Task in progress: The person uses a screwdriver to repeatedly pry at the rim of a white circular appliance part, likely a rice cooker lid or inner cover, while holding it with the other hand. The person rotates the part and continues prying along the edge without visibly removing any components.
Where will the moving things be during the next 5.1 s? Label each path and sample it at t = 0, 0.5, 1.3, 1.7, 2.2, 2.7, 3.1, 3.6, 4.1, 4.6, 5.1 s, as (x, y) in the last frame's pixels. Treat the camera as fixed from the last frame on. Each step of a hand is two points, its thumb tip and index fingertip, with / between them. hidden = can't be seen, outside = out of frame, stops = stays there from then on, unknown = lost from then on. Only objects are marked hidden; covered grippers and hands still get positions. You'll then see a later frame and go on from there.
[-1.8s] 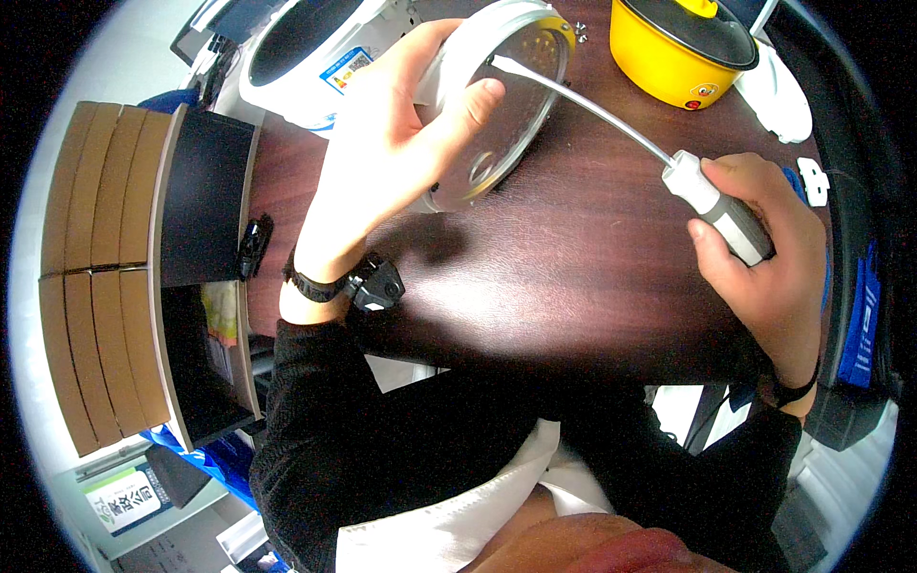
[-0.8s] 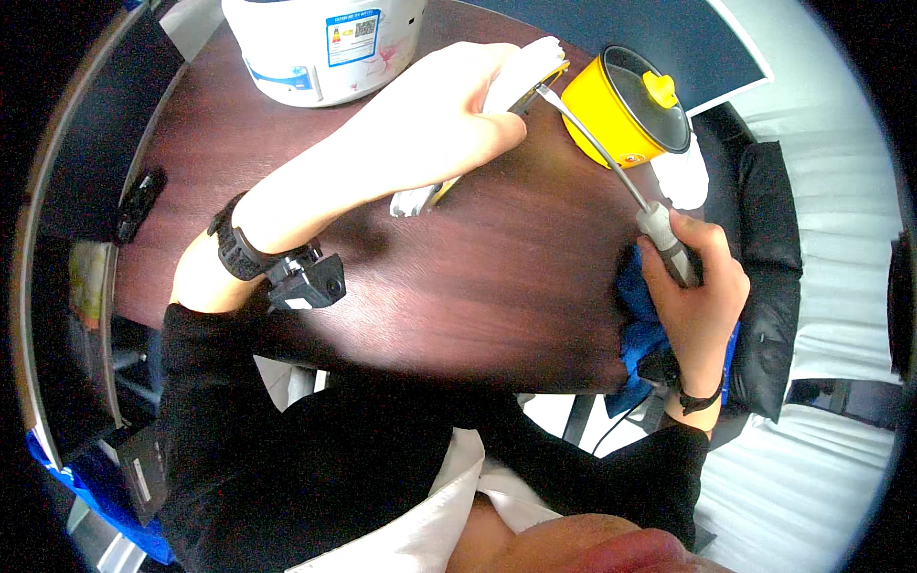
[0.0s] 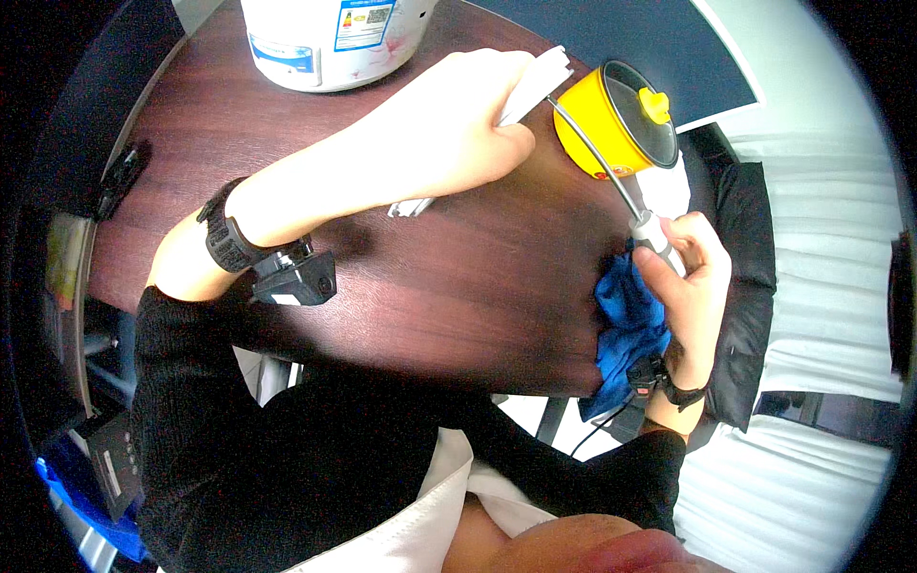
white round rice cooker lid: (499, 122) (497, 122) (501, 142) (498, 140) (497, 141) (498, 145) (520, 163) (524, 162) (521, 154) (507, 147) (512, 156)
gray-handled flathead screwdriver: (625, 195) (613, 193) (624, 209) (627, 207) (625, 199) (627, 200) (633, 219) (629, 221) (628, 226) (614, 224) (611, 225)
left hand: (512, 121)/(532, 90) (508, 122)/(531, 84) (518, 135)/(542, 76) (517, 134)/(538, 74) (522, 126)/(525, 89) (543, 126)/(569, 82) (584, 150)/(596, 88) (571, 173)/(595, 97) (547, 168)/(573, 93) (498, 154)/(527, 92) (536, 157)/(560, 102)
right hand: (632, 254)/(648, 228) (640, 241)/(634, 229) (641, 264)/(646, 244) (638, 258)/(654, 240) (643, 242)/(650, 232) (646, 247)/(655, 234) (643, 272)/(664, 250) (641, 277)/(662, 257) (639, 284)/(661, 263) (626, 282)/(640, 269) (632, 268)/(630, 275)

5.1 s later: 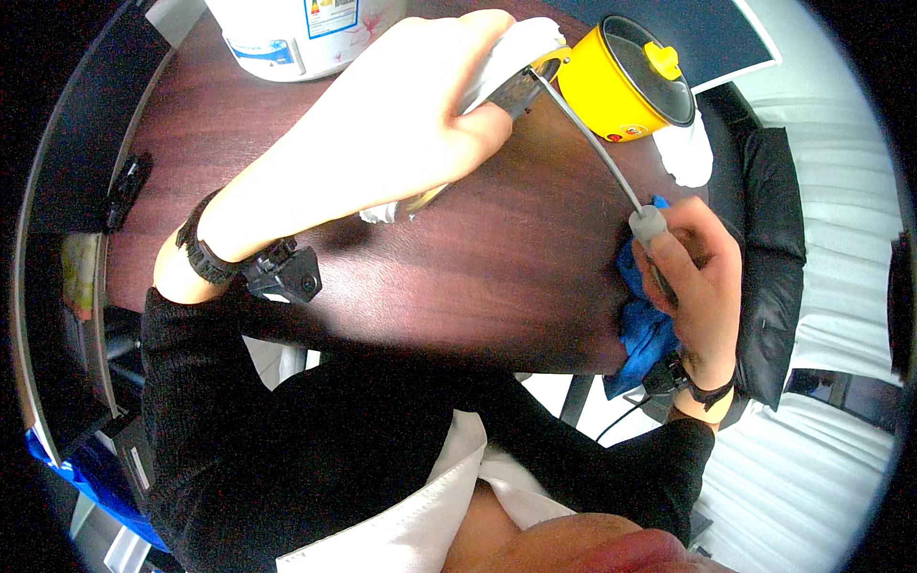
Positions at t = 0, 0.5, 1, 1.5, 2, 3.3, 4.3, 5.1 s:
gray-handled flathead screwdriver: (620, 179) (618, 180) (610, 186) (593, 195) (606, 196) (606, 193) (599, 181) (615, 184)
left hand: (510, 100)/(536, 43) (496, 103)/(509, 47) (496, 105)/(506, 53) (481, 114)/(501, 48) (486, 124)/(517, 58) (491, 116)/(503, 60) (486, 95)/(500, 27) (485, 99)/(500, 26)
right hand: (648, 226)/(647, 234) (651, 220)/(637, 235) (653, 220)/(617, 234) (637, 235)/(591, 245) (624, 235)/(612, 239) (634, 230)/(603, 243) (618, 220)/(605, 220) (637, 221)/(626, 233)

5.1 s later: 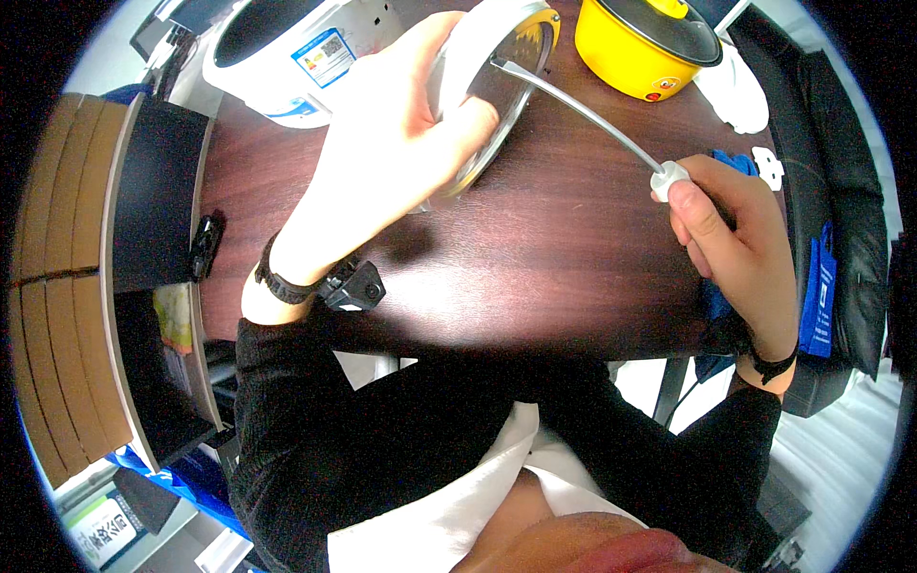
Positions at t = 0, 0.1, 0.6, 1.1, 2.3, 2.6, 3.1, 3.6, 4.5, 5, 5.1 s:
left hand: (475, 101)/(464, 27) (481, 106)/(464, 24) (512, 91)/(491, 47) (505, 98)/(475, 42) (497, 85)/(482, 43) (502, 102)/(475, 38) (499, 90)/(487, 43) (483, 96)/(446, 34) (492, 85)/(488, 22) (506, 101)/(473, 32) (502, 102)/(469, 30)
right hand: (670, 186)/(669, 203) (679, 186)/(681, 201) (684, 175)/(685, 183) (667, 164)/(658, 202) (664, 167)/(661, 171) (671, 161)/(671, 168) (676, 156)/(672, 159) (678, 154)/(674, 161) (673, 159)/(671, 172) (678, 175)/(682, 174) (667, 175)/(672, 171)

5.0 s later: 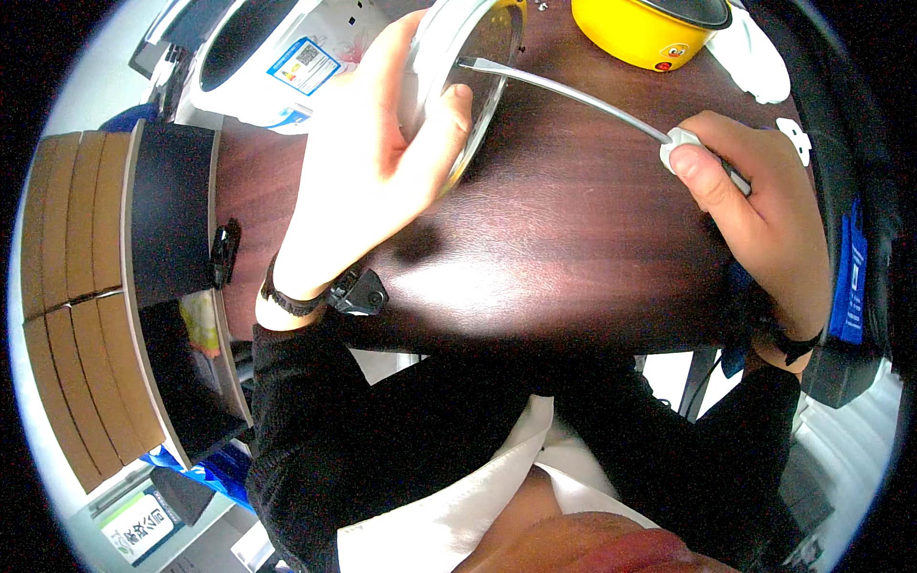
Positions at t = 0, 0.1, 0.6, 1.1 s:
white round rice cooker lid: (461, 83) (456, 87) (452, 83) (439, 88)
gray-handled flathead screwdriver: (633, 122) (622, 118) (621, 123) (645, 73)
left hand: (470, 92)/(428, 25) (467, 94)/(424, 24) (440, 105)/(435, 24) (457, 67)/(425, 58)
right hand: (676, 151)/(684, 149) (664, 152)/(672, 146) (653, 188)/(670, 205) (667, 129)/(675, 112)

